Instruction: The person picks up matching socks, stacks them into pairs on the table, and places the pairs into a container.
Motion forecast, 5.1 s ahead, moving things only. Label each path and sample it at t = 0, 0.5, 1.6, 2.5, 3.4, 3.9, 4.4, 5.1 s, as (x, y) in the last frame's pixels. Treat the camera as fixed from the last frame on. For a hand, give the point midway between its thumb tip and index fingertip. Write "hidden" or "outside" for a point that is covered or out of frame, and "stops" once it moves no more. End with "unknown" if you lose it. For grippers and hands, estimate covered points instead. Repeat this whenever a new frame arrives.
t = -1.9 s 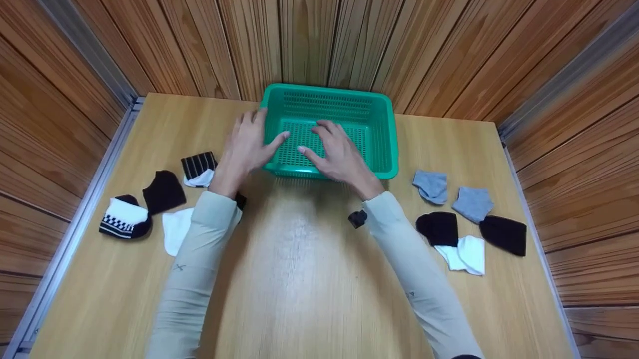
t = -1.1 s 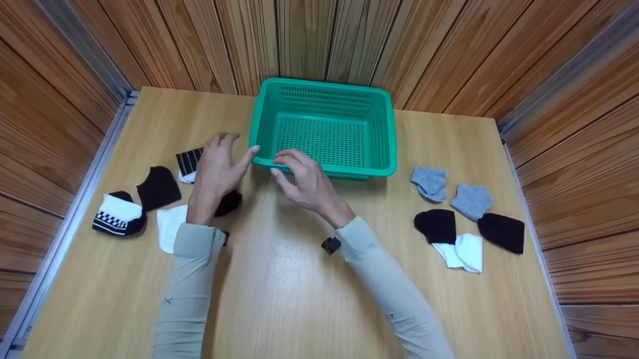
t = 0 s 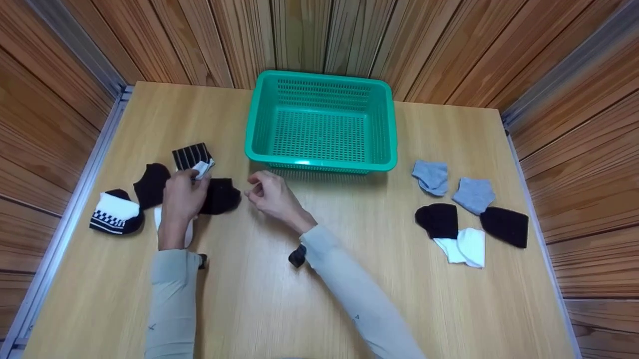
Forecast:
black ankle sock: (220, 196) (220, 196) (230, 200) (273, 209) (327, 214) (330, 215) (330, 214) (316, 211)
left hand: (210, 173) (211, 183) (224, 187) (266, 196) (317, 203) (320, 205) (322, 207) (311, 201)
right hand: (253, 188) (249, 193) (248, 199) (291, 202) (350, 211) (353, 214) (352, 211) (322, 207)

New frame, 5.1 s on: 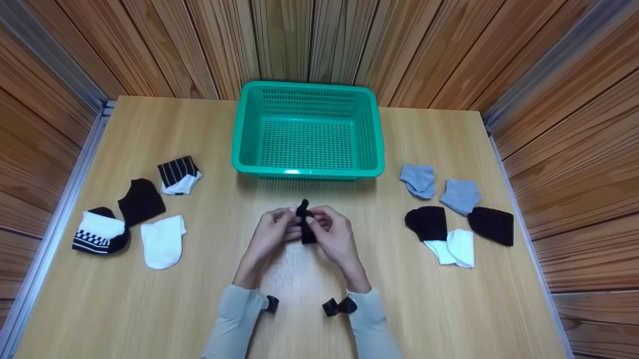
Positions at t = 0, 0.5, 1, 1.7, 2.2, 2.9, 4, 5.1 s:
left hand: (301, 210) (298, 209) (289, 212) (283, 217) (283, 214) (283, 217) (282, 220) (294, 214)
right hand: (312, 216) (303, 219) (337, 217) (341, 216) (344, 220) (342, 225) (345, 225) (376, 216)

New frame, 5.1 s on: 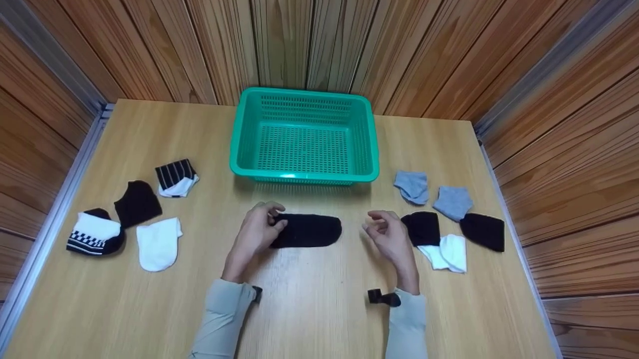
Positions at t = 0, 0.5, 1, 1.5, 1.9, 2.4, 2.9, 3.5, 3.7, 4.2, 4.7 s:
black ankle sock: (422, 227) (422, 227) (422, 227) (417, 227) (416, 228) (413, 228) (388, 224) (343, 229) (325, 232) (302, 241) (293, 240)
left hand: (291, 217) (335, 216) (375, 222) (399, 221) (409, 228) (405, 225) (379, 215) (330, 217) (313, 221) (287, 231) (275, 230)
right hand: (371, 221) (408, 217) (433, 221) (437, 223) (436, 222) (433, 217) (410, 213) (366, 220) (348, 226) (325, 235) (320, 234)

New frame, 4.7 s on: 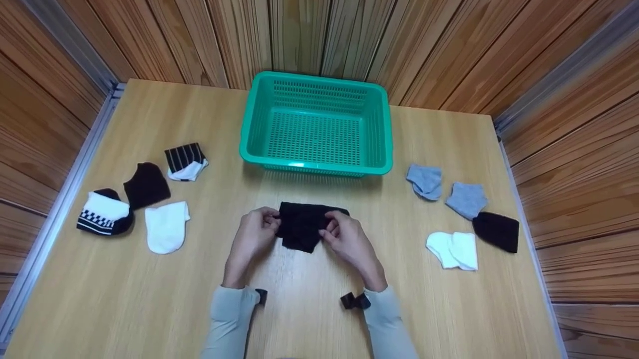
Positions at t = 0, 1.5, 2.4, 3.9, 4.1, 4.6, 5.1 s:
black ankle sock: (302, 231) (313, 234) (313, 234) (315, 224) (315, 214) (316, 209) (313, 216)
left hand: (283, 219) (291, 226) (279, 220) (296, 229) (295, 219) (295, 204) (289, 213)
right hand: (328, 225) (346, 242) (356, 239) (352, 228) (355, 216) (355, 205) (349, 210)

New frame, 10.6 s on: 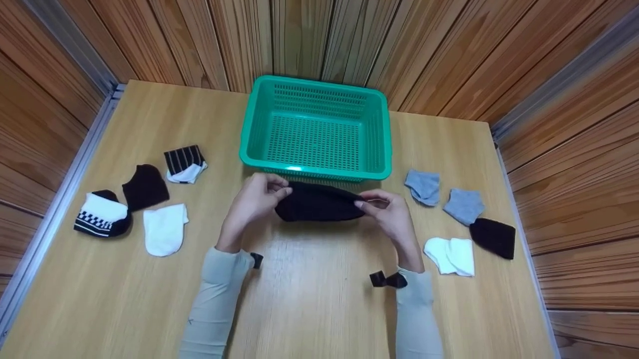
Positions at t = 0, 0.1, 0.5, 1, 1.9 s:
black ankle sock: (319, 203) (321, 200) (325, 181) (325, 159) (325, 134)
black ankle sock: (319, 201) (321, 197) (325, 179) (325, 158) (325, 132)
left hand: (294, 190) (296, 185) (300, 165) (303, 144) (303, 120)
right hand: (363, 201) (365, 197) (370, 179) (369, 157) (365, 128)

